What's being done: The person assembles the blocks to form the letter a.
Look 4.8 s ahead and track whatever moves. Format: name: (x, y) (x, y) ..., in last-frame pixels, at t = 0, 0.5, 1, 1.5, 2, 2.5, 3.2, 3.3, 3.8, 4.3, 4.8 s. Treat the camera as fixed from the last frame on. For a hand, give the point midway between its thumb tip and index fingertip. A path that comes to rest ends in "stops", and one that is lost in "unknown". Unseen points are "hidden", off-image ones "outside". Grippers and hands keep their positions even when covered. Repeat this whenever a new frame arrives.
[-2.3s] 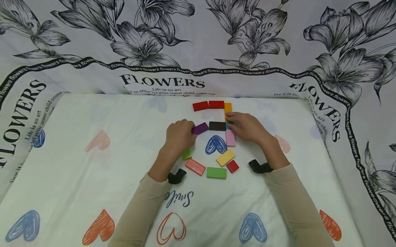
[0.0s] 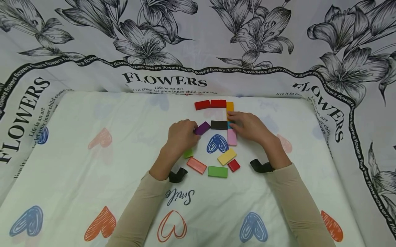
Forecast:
light green block: (188, 154) (188, 154) (188, 154) (188, 154) (188, 154) (188, 154) (189, 149) (189, 148) (193, 147) stops
left hand: (194, 134) (194, 134) (194, 135) (195, 136) (184, 135) (179, 148) (183, 157) (183, 157) (186, 156) (189, 154) (189, 153)

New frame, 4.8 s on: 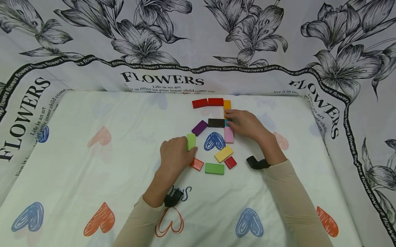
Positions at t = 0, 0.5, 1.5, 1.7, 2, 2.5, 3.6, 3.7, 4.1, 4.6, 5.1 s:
left hand: (186, 151) (188, 152) (187, 147) (189, 142) (192, 145) (192, 145) (193, 144) (193, 144) (189, 152) (186, 163) (194, 164)

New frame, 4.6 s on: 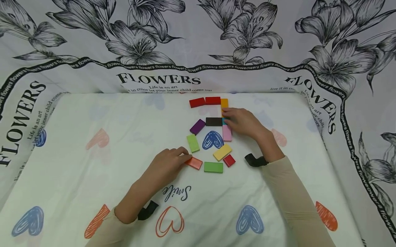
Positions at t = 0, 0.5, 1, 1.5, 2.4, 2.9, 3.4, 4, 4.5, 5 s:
salmon orange block: (193, 162) (200, 163) (205, 160) stops
left hand: (185, 162) (192, 163) (196, 160) (197, 158) (197, 158) (196, 158) (196, 158) (195, 150) stops

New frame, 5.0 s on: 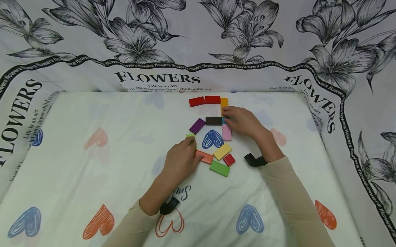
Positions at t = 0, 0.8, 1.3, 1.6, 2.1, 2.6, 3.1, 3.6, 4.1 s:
pale yellow block: (223, 152) (223, 152) (220, 153) (219, 153) (226, 149) (236, 150) (237, 151) (230, 148) (230, 148)
right hand: (218, 117) (216, 131) (216, 152) (218, 155) (227, 153) (237, 155) (239, 155) (226, 164) (224, 162)

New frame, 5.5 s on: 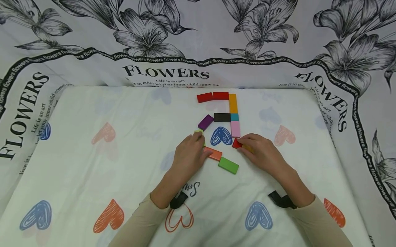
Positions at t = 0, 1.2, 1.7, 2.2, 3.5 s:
green block: (228, 165) (229, 165) (231, 164) (229, 161) (227, 155)
right hand: (235, 146) (229, 171) (231, 168) (230, 161) (227, 153)

